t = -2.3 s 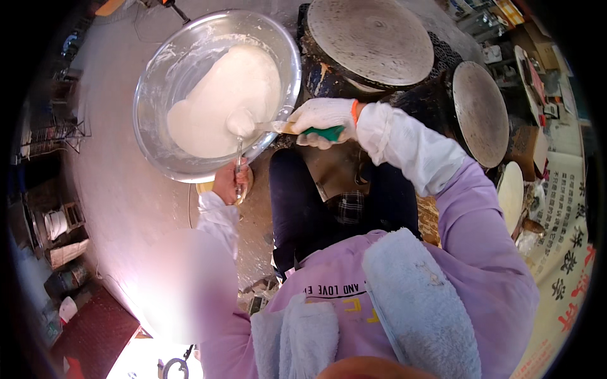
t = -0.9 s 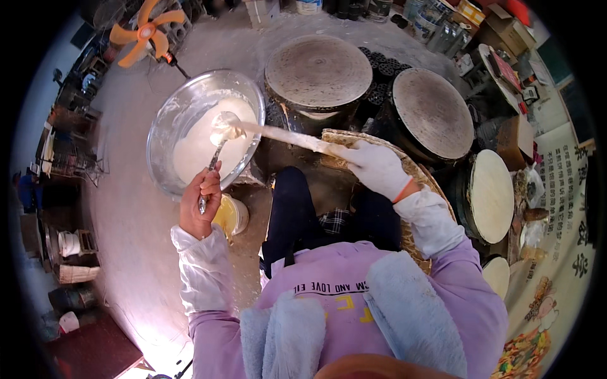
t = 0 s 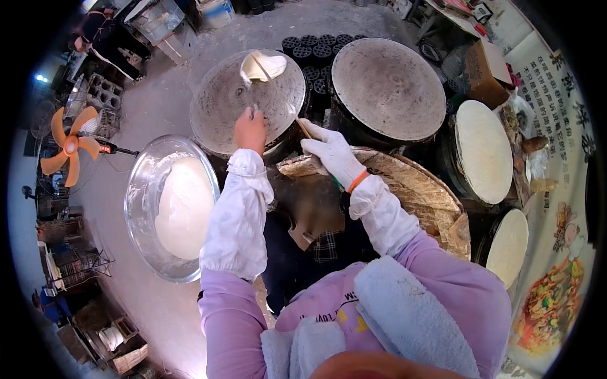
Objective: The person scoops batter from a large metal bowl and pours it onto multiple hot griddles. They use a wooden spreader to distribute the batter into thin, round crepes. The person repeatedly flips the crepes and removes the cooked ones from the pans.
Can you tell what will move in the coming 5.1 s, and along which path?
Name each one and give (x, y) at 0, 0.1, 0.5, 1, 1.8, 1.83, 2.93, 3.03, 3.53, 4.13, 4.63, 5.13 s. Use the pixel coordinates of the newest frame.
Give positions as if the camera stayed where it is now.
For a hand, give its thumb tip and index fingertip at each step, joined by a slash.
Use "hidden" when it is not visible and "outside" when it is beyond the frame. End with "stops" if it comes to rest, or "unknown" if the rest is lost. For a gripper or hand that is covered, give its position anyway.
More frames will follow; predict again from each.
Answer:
metal ladle: (250, 93) (240, 91) (168, 66) (204, 202) (228, 227) (227, 228) (222, 236) stops
wooden spreader with green handle: (293, 112) (316, 95) (296, 108) (300, 93) (268, 85) (260, 85) (259, 76) (247, 86) (243, 94) (241, 112) (286, 131) (261, 155)
left hand: (260, 113)/(259, 115) (247, 123)/(239, 114) (190, 109)/(181, 103) (231, 217)/(233, 228) (259, 245)/(261, 239) (259, 245)/(262, 239) (255, 249)/(258, 245) (255, 250)/(257, 245) (256, 252)/(256, 246) stops
right hand: (309, 141)/(306, 120) (312, 132)/(313, 113) (294, 132)/(296, 117) (299, 116)/(301, 100) (279, 107)/(280, 96) (269, 105)/(271, 96) (271, 85)/(269, 79) (267, 95)/(261, 88) (264, 99)/(256, 92) (266, 113)/(255, 106) (311, 141)/(304, 134) (261, 184)/(263, 168)

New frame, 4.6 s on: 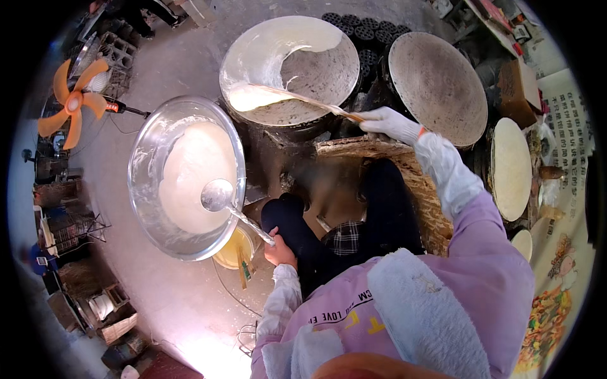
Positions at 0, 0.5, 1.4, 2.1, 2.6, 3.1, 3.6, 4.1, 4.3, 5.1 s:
metal ladle: (237, 213) (234, 216) (227, 222) (234, 207) (236, 205) (241, 199) (243, 192) (283, 172) (282, 169) (290, 100)
wooden spreader with green handle: (332, 109) (300, 130) (265, 139) (333, 130) (366, 108) (358, 77) (360, 55) (364, 68) (330, 82) (324, 100)
left hand: (276, 236)/(276, 227) (272, 238)/(272, 229) (267, 242)/(267, 234) (273, 231)/(275, 224) (274, 227)/(275, 222) (279, 226)/(280, 221) (283, 223)/(284, 217) (284, 214)/(296, 202) (282, 206)/(291, 192) (293, 111)/(300, 118)
right hand: (359, 126)/(350, 116) (296, 163)/(298, 145) (279, 160)/(276, 149) (355, 161)/(351, 141) (384, 134)/(376, 118) (376, 105)/(372, 88) (364, 76)/(362, 66) (367, 92)/(366, 76) (335, 101)/(332, 86) (337, 123)/(334, 108)

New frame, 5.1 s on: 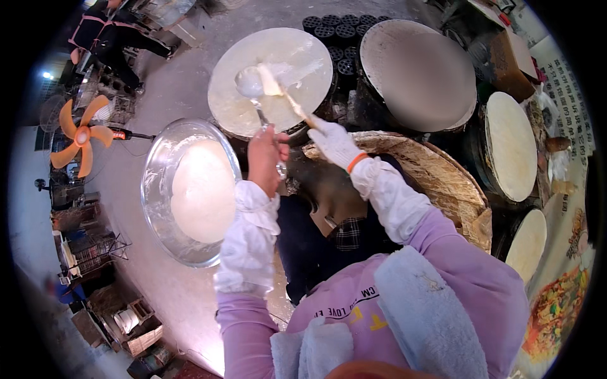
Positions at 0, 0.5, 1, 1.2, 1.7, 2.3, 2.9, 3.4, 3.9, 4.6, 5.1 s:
metal ladle: (262, 116) (216, 142) (229, 199) (286, 192) (457, 93) (409, 1) (325, 154) (326, 163) (323, 164) (325, 167) (320, 169)
wooden spreader with green handle: (297, 108) (269, 109) (325, 129) (405, 144) (491, 142) (457, 111) (471, 122) (441, 70) (412, 60) (444, 60) (425, 54)
left hand: (266, 125)/(274, 130) (211, 158)/(223, 148) (224, 221)/(237, 208) (275, 208)/(293, 200) (456, 103)/(454, 107) (402, 43)/(394, 24) (324, 198)/(323, 206) (322, 201)/(323, 197) (321, 201)/(323, 197) (323, 202)/(324, 199) (319, 205)/(320, 202)
right hand: (313, 128)/(309, 114) (290, 120)/(285, 106) (349, 163)/(345, 141) (414, 179)/(416, 155) (482, 176)/(483, 154) (444, 129)/(448, 119) (461, 141)/(471, 130) (444, 94)/(446, 86) (422, 86)/(422, 78) (446, 79)/(444, 69) (434, 77)/(430, 63)

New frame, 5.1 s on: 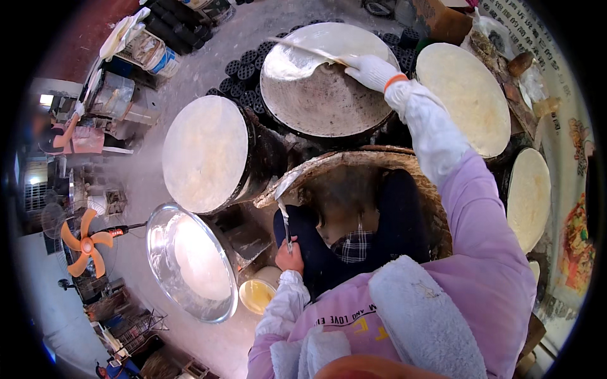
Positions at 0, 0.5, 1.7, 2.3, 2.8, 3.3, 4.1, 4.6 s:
metal ladle: (283, 210) (277, 217) (269, 222) (268, 222) (273, 211) (281, 204) (283, 197) (282, 202)
wooden spreader with green handle: (327, 56) (312, 71) (322, 143) (342, 141) (381, 136) (388, 136) (402, 99) (394, 69)
right hand: (347, 74)/(338, 61) (340, 84)/(329, 75) (313, 177)/(314, 159) (336, 167)/(328, 165) (382, 165)/(375, 161) (402, 169)/(395, 151) (413, 125)/(413, 109) (400, 89)/(398, 80)

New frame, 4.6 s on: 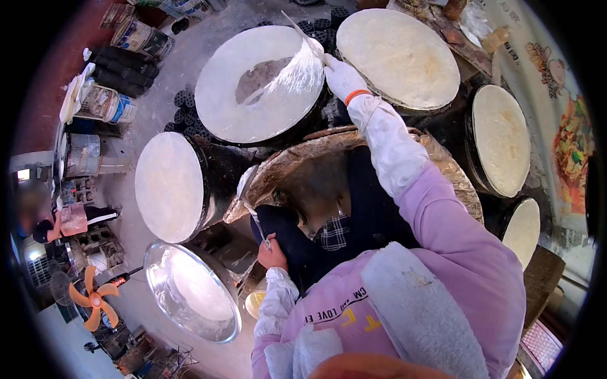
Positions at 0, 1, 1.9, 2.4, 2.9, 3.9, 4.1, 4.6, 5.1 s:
metal ladle: (250, 210) (224, 230) (206, 177) (216, 152) (184, 165) (171, 92) (172, 137) (230, 255) (193, 286)
wooden spreader with green handle: (316, 52) (298, 80) (275, 114) (260, 123) (291, 106) (253, 56) (230, 108) (353, 173) (392, 158)
left hand: (271, 239)/(274, 235) (250, 264)/(265, 261) (216, 192)/(223, 182) (218, 170)/(228, 162) (186, 181)/(197, 169) (173, 98)/(181, 93) (174, 148)/(182, 138) (234, 274)/(243, 258) (206, 303)/(207, 288)
right hand: (326, 69)/(324, 61) (309, 99)/(304, 85) (306, 126)/(295, 110) (278, 146)/(275, 129) (306, 137)/(300, 119) (261, 83)/(260, 75) (257, 116)/(255, 106) (371, 210)/(370, 191) (381, 189)/(379, 200)

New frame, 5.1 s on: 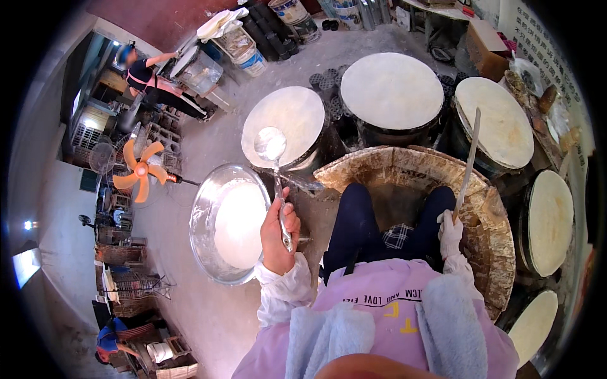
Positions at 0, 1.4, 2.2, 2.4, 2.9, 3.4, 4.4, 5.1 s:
metal ladle: (277, 180) (264, 180) (261, 181) (258, 178) (276, 148) (265, 172) (302, 164) (449, 187)
wooden spreader with green handle: (464, 188) (452, 175) (452, 159) (443, 113) (425, 98) (423, 144) (413, 167) (427, 210)
left hand: (275, 200)/(286, 191) (264, 196)/(272, 187) (260, 196)/(269, 187) (259, 193)/(267, 185) (273, 164)/(284, 156) (267, 187)/(276, 179) (299, 180)/(312, 173) (423, 204)/(435, 205)
right hand: (446, 210)/(441, 219) (439, 207)/(436, 216) (440, 196)/(437, 203) (438, 150)/(437, 150) (424, 122)/(423, 126) (427, 180)/(424, 183) (411, 206)/(407, 208) (423, 233)/(405, 248)

